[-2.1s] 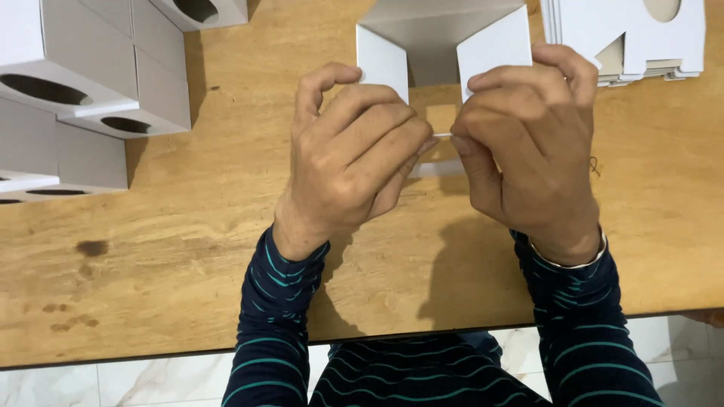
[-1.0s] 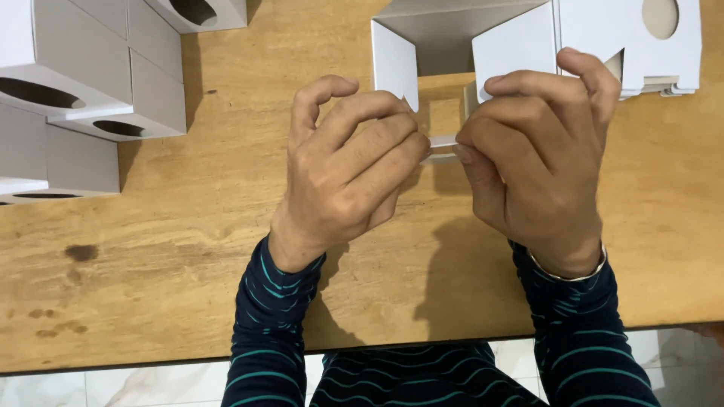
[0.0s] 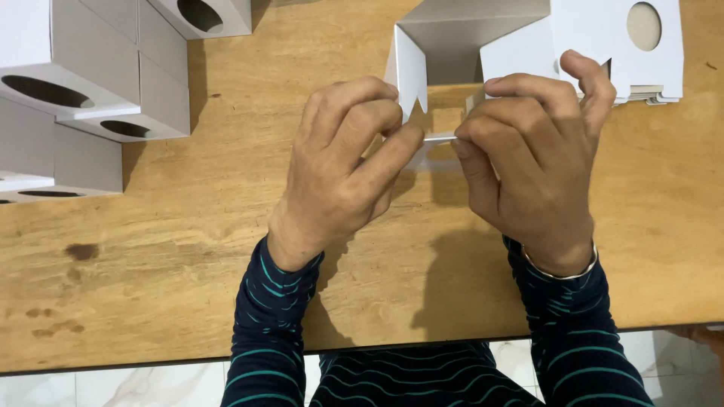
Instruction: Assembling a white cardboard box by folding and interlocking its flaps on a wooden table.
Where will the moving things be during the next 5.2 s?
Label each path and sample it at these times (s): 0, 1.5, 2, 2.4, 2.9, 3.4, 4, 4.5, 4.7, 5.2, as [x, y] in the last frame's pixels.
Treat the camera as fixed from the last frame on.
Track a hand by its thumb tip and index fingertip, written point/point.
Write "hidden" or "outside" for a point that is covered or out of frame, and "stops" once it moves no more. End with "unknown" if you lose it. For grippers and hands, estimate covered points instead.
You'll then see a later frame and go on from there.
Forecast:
white cardboard box with oval window: [464, 79] [446, 76] [437, 84] [425, 85] [415, 85] [401, 83] [400, 80] [445, 79] [447, 74] [459, 73]
left hand: [393, 123]/[414, 128] [414, 113]/[418, 131] [421, 126]/[413, 132] [397, 114]/[412, 132] [423, 118]/[413, 136] [412, 113]/[414, 134] [412, 120]/[428, 134] [393, 113]/[375, 90] [377, 114]/[363, 104] [378, 107]/[367, 91]
right hand: [458, 129]/[465, 133] [439, 126]/[448, 138] [446, 131]/[449, 133] [458, 126]/[458, 133] [457, 130]/[460, 137] [447, 127]/[453, 136] [451, 133]/[450, 136] [515, 105]/[519, 110] [520, 107]/[528, 101] [537, 111]/[549, 102]

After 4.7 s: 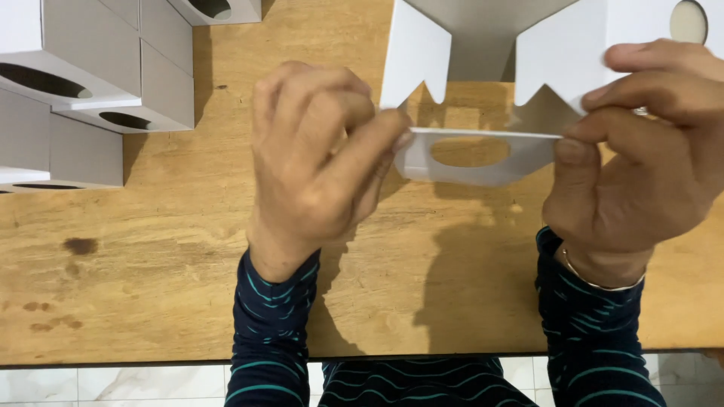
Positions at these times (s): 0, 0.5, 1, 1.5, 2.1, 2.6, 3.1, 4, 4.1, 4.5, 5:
white cardboard box with oval window: [492, 85] [506, 84] [469, 64] [464, 114] [434, 145] [458, 110] [467, 84] [495, 93] [490, 87] [499, 88] [492, 93]
left hand: [408, 127]/[390, 114] [408, 119]/[397, 100] [466, 173]/[468, 96] [397, 152]/[427, 139] [382, 127]/[411, 112] [428, 173]/[413, 97] [428, 136]/[420, 153] [432, 122]/[422, 119] [427, 123]/[434, 123] [442, 129]/[460, 135] [426, 127]/[450, 144]
right hand: [578, 128]/[583, 119] [597, 133]/[606, 121] [465, 167]/[480, 162] [555, 154]/[597, 66] [435, 214]/[449, 139] [433, 192]/[481, 145] [447, 169]/[490, 132] [496, 130]/[511, 123] [494, 123]/[505, 127] [488, 136]/[488, 141] [510, 135]/[500, 150]

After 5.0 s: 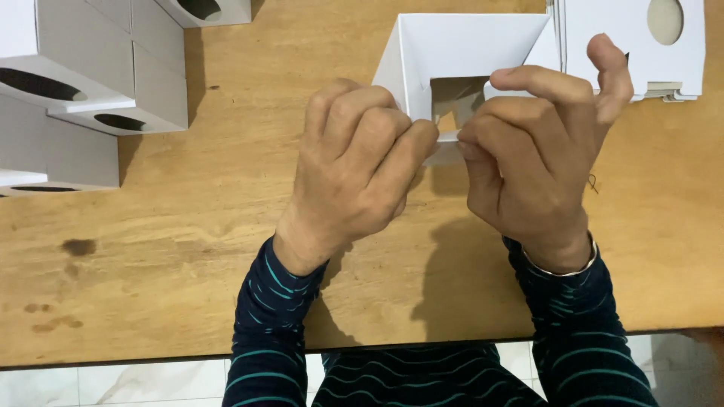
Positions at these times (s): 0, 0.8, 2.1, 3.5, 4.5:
white cardboard box with oval window: [462, 85] [450, 87] [432, 76] [401, 90] [411, 90]
left hand: [400, 119]/[425, 134] [414, 122]/[429, 132] [427, 105]/[430, 130] [418, 106]/[421, 127] [414, 121]/[423, 138]
right hand: [481, 124]/[474, 139] [471, 126]/[469, 131] [460, 119]/[464, 123] [464, 126]/[470, 125] [473, 144]/[476, 142]

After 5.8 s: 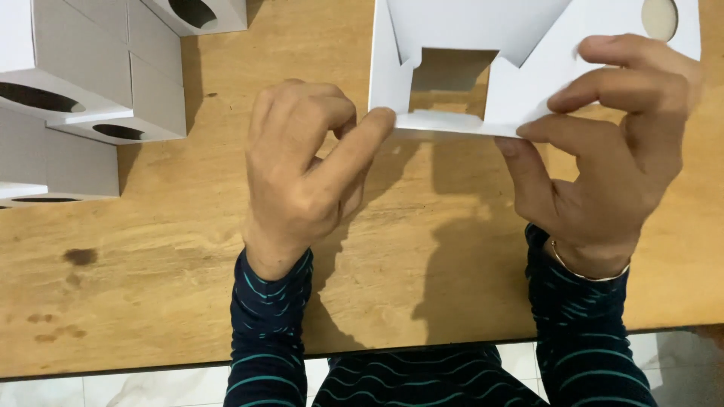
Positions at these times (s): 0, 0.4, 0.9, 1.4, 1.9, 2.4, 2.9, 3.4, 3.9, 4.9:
white cardboard box with oval window: [469, 66] [481, 63] [434, 105] [468, 67] [464, 70] [429, 73] [401, 108] [444, 85] [457, 90] [470, 92]
left hand: [360, 108]/[384, 111] [452, 183]/[425, 71] [433, 159]/[406, 108] [431, 143]/[399, 67] [420, 135]/[412, 117] [428, 151]/[387, 62] [352, 100]/[347, 50] [435, 161]/[382, 88] [442, 173]/[387, 89] [423, 191]/[396, 85]
right hand: [507, 118]/[530, 125] [465, 148]/[473, 165] [453, 153]/[469, 162] [500, 157]/[504, 143] [482, 157]/[488, 150] [475, 101]/[471, 114] [471, 102]/[470, 104] [469, 163]/[591, 21] [481, 170]/[616, 13] [509, 143]/[639, 20]

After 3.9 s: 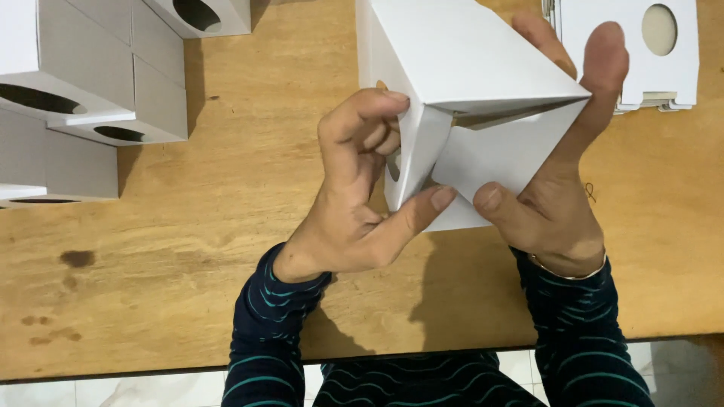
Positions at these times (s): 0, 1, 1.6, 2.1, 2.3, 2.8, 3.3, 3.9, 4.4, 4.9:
white cardboard box with oval window: [464, 107] [475, 108] [480, 105] [472, 105] [465, 111] [442, 130] [447, 131] [452, 110] [448, 119] [444, 134]
left hand: [447, 187]/[395, 106] [429, 206]/[403, 101] [428, 191]/[414, 115] [428, 197]/[407, 104] [439, 218]/[425, 110] [437, 266]/[398, 140] [437, 270]/[419, 133] [438, 234]/[422, 109] [425, 257]/[422, 124] [439, 279]/[421, 114]
right hand: [485, 184]/[622, 39] [514, 161]/[640, 39] [534, 151]/[639, 36] [518, 148]/[581, 37] [517, 158]/[566, 47] [494, 165]/[530, 68] [502, 167]/[532, 66] [493, 158]/[540, 55] [487, 168]/[531, 78] [496, 174]/[530, 68]

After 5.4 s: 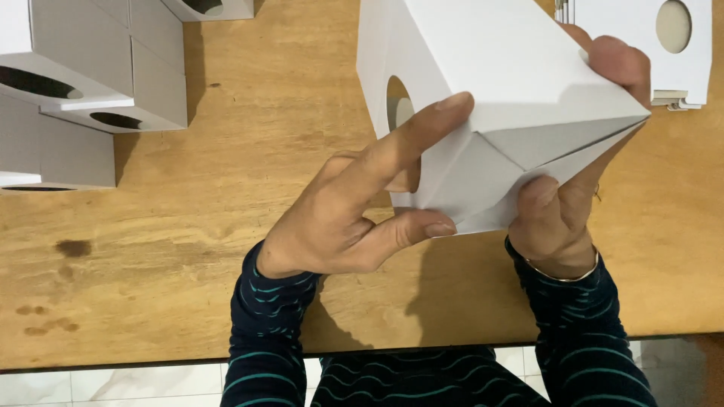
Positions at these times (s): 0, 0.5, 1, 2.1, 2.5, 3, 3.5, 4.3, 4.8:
white cardboard box with oval window: [492, 107] [477, 108] [465, 110] [464, 110] [466, 110] [468, 99] [468, 112] [449, 109] [449, 139]
left hand: [451, 221]/[441, 107] [454, 206]/[428, 75] [473, 201]/[433, 77] [454, 202]/[419, 74] [475, 215]/[439, 88] [471, 226]/[434, 68] [380, 141]/[371, 25] [428, 216]/[357, 16] [440, 170]/[375, 66]
right hand: [522, 174]/[593, 75] [518, 172]/[564, 60] [486, 165]/[552, 70] [501, 165]/[540, 71] [494, 172]/[540, 76] [472, 175]/[546, 108] [448, 165]/[488, 154] [466, 217]/[501, 168] [453, 217]/[472, 208]

